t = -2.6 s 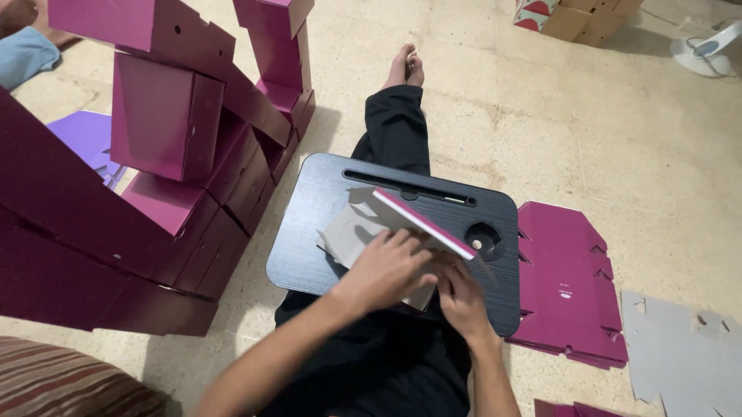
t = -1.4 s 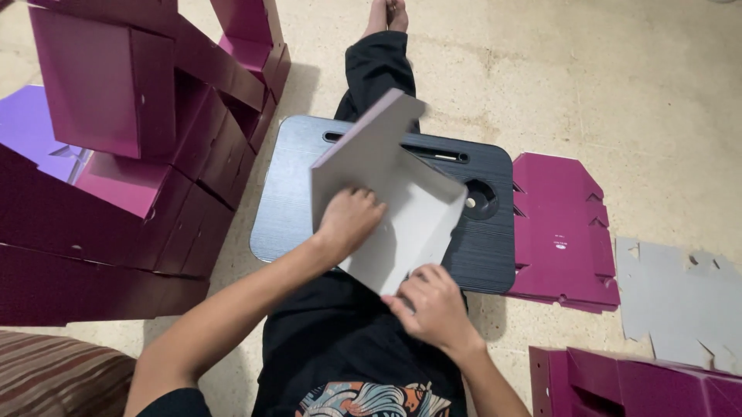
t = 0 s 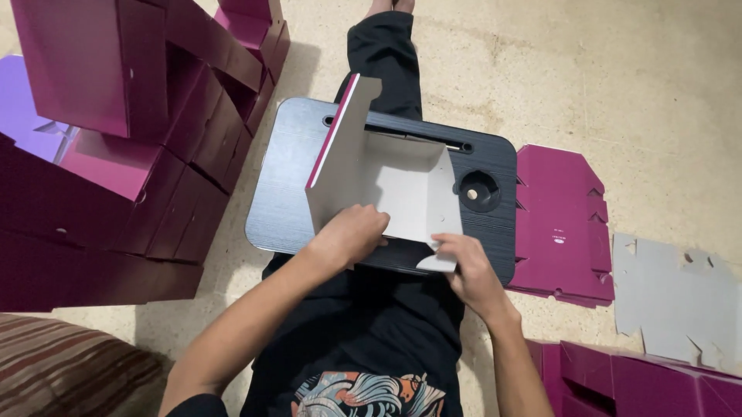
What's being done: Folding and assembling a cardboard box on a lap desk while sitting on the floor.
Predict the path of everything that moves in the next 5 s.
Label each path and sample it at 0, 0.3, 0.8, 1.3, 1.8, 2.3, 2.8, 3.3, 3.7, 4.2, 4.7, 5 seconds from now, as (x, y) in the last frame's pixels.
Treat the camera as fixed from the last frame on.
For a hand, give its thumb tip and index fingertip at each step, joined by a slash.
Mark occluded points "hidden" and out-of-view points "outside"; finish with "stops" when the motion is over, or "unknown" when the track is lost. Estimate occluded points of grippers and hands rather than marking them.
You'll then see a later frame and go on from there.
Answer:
magenta cardboard box: (388, 191) (392, 181) (388, 176) (387, 170) (388, 169) (386, 170) (400, 174) (397, 174) (395, 173) (393, 176) (395, 186) (398, 180)
left hand: (380, 242)/(373, 229) (388, 234)/(389, 230) (380, 218)/(394, 212) (377, 213)/(397, 207) (384, 207)/(400, 204) (380, 214)/(396, 210) (383, 243)/(399, 216) (358, 222)/(363, 207) (366, 208)/(365, 194) (362, 211)/(356, 210) (360, 219)/(339, 229) (358, 191)/(348, 195)
right hand: (438, 261)/(438, 253) (439, 233)/(444, 219) (448, 216)/(449, 182) (447, 207)/(450, 175) (450, 211)/(438, 181) (432, 215)/(413, 188) (437, 204)/(422, 197) (435, 201)/(417, 197) (434, 205)/(416, 200) (420, 212)/(405, 205) (368, 245)/(371, 240) (365, 244)/(357, 225)

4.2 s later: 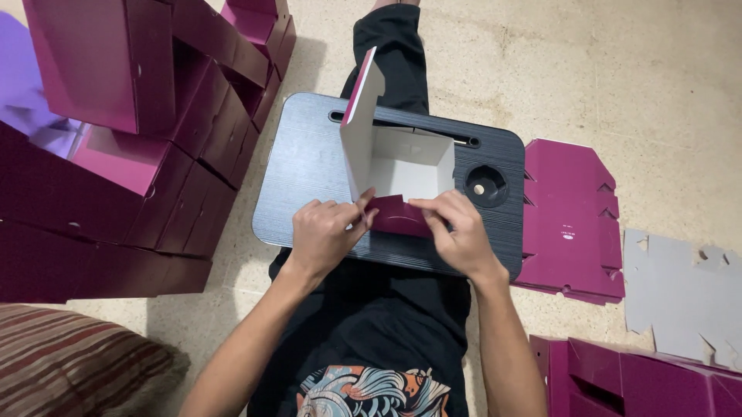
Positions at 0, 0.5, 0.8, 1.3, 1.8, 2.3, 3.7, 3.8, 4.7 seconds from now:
magenta cardboard box: (399, 174) (401, 184) (404, 178) (403, 175) (402, 171) (405, 175) (418, 167) (418, 168) (418, 191)
left hand: (367, 209)/(362, 207) (366, 217)/(345, 227) (364, 189)/(354, 193) (354, 177)/(371, 151) (353, 168)/(369, 157) (358, 172)/(370, 161) (359, 158)/(358, 146) (367, 158)/(362, 153) (361, 210)/(362, 180)
right hand: (426, 209)/(410, 203) (374, 243)/(376, 238) (370, 241)/(362, 223) (447, 192)/(461, 174) (457, 184)/(465, 168) (445, 190)/(461, 168) (496, 165)/(503, 157) (491, 166)/(504, 157) (484, 212)/(467, 180)

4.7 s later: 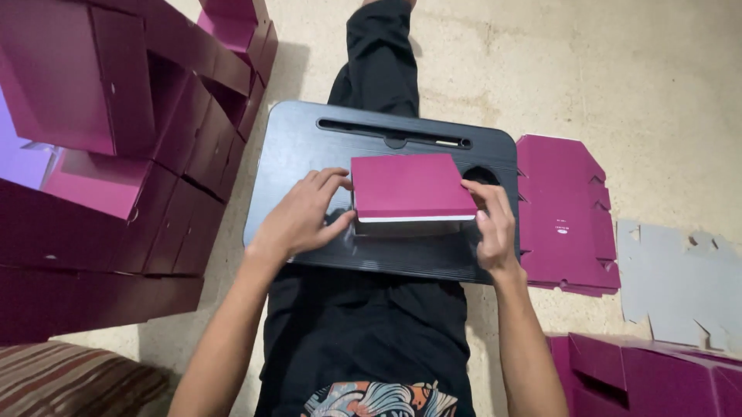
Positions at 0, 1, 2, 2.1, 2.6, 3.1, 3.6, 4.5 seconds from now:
magenta cardboard box: (409, 195) (399, 184) (399, 184) (400, 183) (400, 185) (401, 181) (403, 181) (398, 186)
left hand: (352, 217)/(351, 186) (358, 223)/(356, 184) (359, 217)/(365, 204) (361, 221)/(363, 204) (359, 216)/(365, 203) (366, 190)/(341, 157) (363, 185)/(346, 156) (359, 174)/(347, 141)
right hand: (478, 212)/(459, 180) (441, 218)/(443, 206) (435, 223)/(440, 212) (439, 220)/(440, 213) (436, 220)/(438, 214) (452, 188)/(461, 157) (453, 189)/(455, 153) (448, 178)/(453, 149)

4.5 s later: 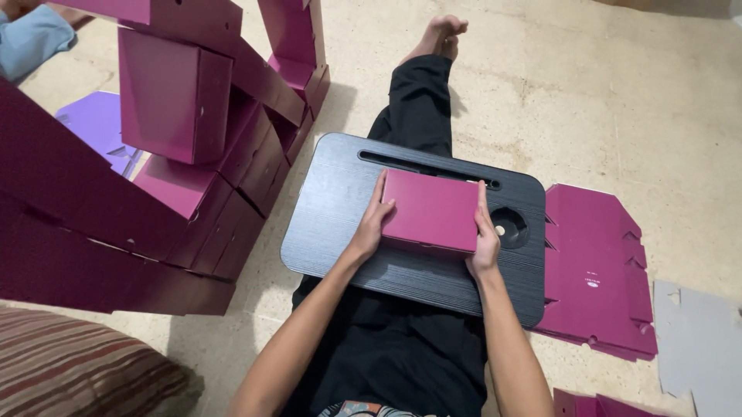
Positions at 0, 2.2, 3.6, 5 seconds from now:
magenta cardboard box: (429, 214) outside (187, 342) (202, 347)
left hand: (394, 199)/(385, 169) outside (233, 363)/(168, 341) (249, 347)/(178, 364)
right hand: (478, 211)/(484, 184) (499, 295)/(494, 288) (503, 287)/(495, 280) (493, 284)/(484, 279)

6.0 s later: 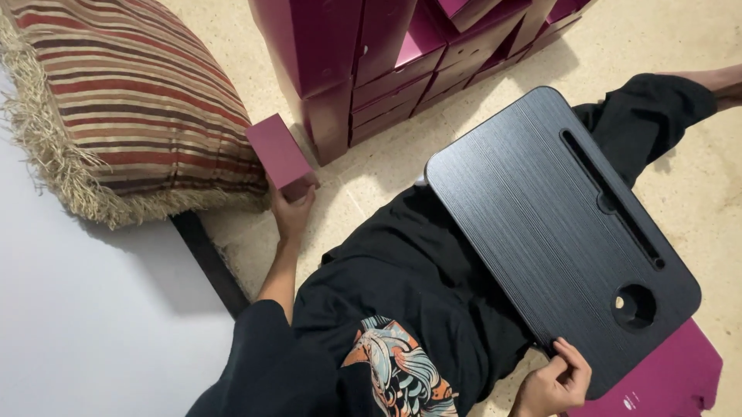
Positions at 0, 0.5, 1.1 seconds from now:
magenta cardboard box: (282, 158) (279, 143) (282, 139)
left hand: (314, 190)/(276, 166) (312, 177)/(277, 158) (314, 173)/(271, 150)

